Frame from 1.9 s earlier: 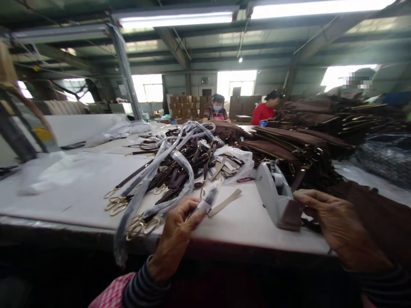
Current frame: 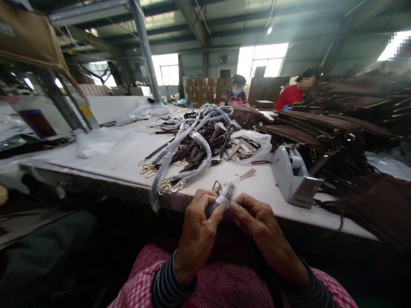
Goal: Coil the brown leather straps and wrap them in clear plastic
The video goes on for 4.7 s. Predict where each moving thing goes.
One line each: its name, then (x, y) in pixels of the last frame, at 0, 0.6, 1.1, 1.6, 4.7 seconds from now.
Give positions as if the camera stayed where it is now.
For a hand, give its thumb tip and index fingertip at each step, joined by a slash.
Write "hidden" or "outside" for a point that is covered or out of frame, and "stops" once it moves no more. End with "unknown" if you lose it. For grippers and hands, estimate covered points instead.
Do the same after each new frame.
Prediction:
coiled strap in clear plastic: (223, 197) (226, 200) (221, 214) (218, 226) (198, 77)
piece of clear tape: (227, 200) (227, 201) (223, 201) (220, 207) hidden
left hand: (226, 202)/(226, 208) (226, 205)/(229, 211) (223, 202)/(223, 215) (221, 207)/(216, 221) (171, 173)/(175, 170)
right hand: (232, 202)/(238, 219) (230, 203)/(236, 218) (226, 203)/(226, 223) (223, 221)/(225, 242) (214, 92)/(213, 98)

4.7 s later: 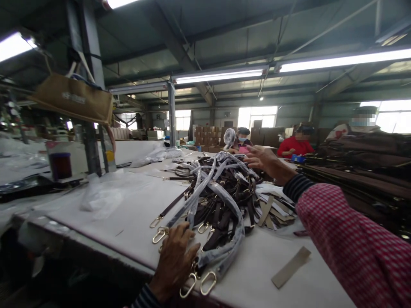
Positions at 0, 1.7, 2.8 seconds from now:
long brown strap in a clear plastic sleeve: (209, 177) (226, 197) (211, 262)

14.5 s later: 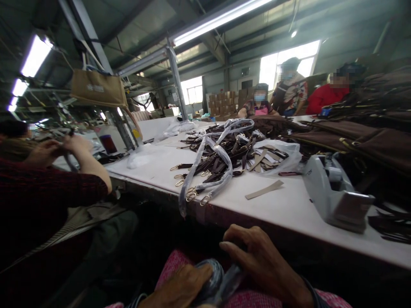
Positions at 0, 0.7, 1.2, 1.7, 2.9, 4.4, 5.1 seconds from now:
long brown strap in a clear plastic sleeve: (215, 281) (216, 250) (218, 222) (214, 231) (230, 187) (229, 195) (233, 191)
left hand: outside/(208, 299) (209, 217)/(229, 261) (199, 194)/(220, 222) (199, 205)/(210, 225) (230, 185)/(230, 193) (235, 209)/(235, 196) (234, 195)/(233, 195)
right hand: (221, 243)/(225, 252) (240, 227)/(227, 253) (226, 227)/(215, 212) (221, 235)/(213, 228) (241, 182)/(237, 180) (239, 190)/(238, 192) (238, 194)/(235, 192)

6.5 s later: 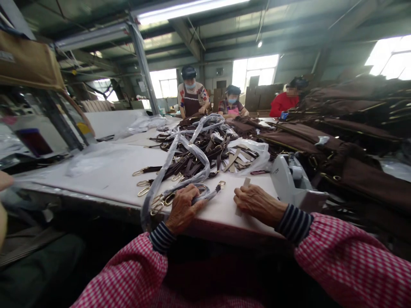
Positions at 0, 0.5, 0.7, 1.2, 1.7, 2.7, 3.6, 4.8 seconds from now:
long brown strap in a clear plastic sleeve: (203, 193) (195, 188) (194, 197) (195, 193) (202, 188) (222, 193) (220, 196) (219, 209)
tan paper strip: (243, 195) (235, 202) (235, 206) (225, 211) (223, 201) (230, 199) (224, 185) (220, 205)
left hand: (206, 200)/(200, 202) (199, 185)/(197, 196) (196, 184)/(198, 190) (199, 182)/(198, 190) (206, 181)/(205, 191) (226, 197)/(225, 202) (221, 192)/(227, 193) (228, 218)/(221, 215)
right hand: (242, 200)/(242, 206) (242, 195)/(242, 201) (230, 200)/(234, 206) (213, 203)/(222, 208) (213, 189)/(217, 195) (235, 203)/(227, 206) (224, 194)/(222, 188) (216, 213)/(222, 216)

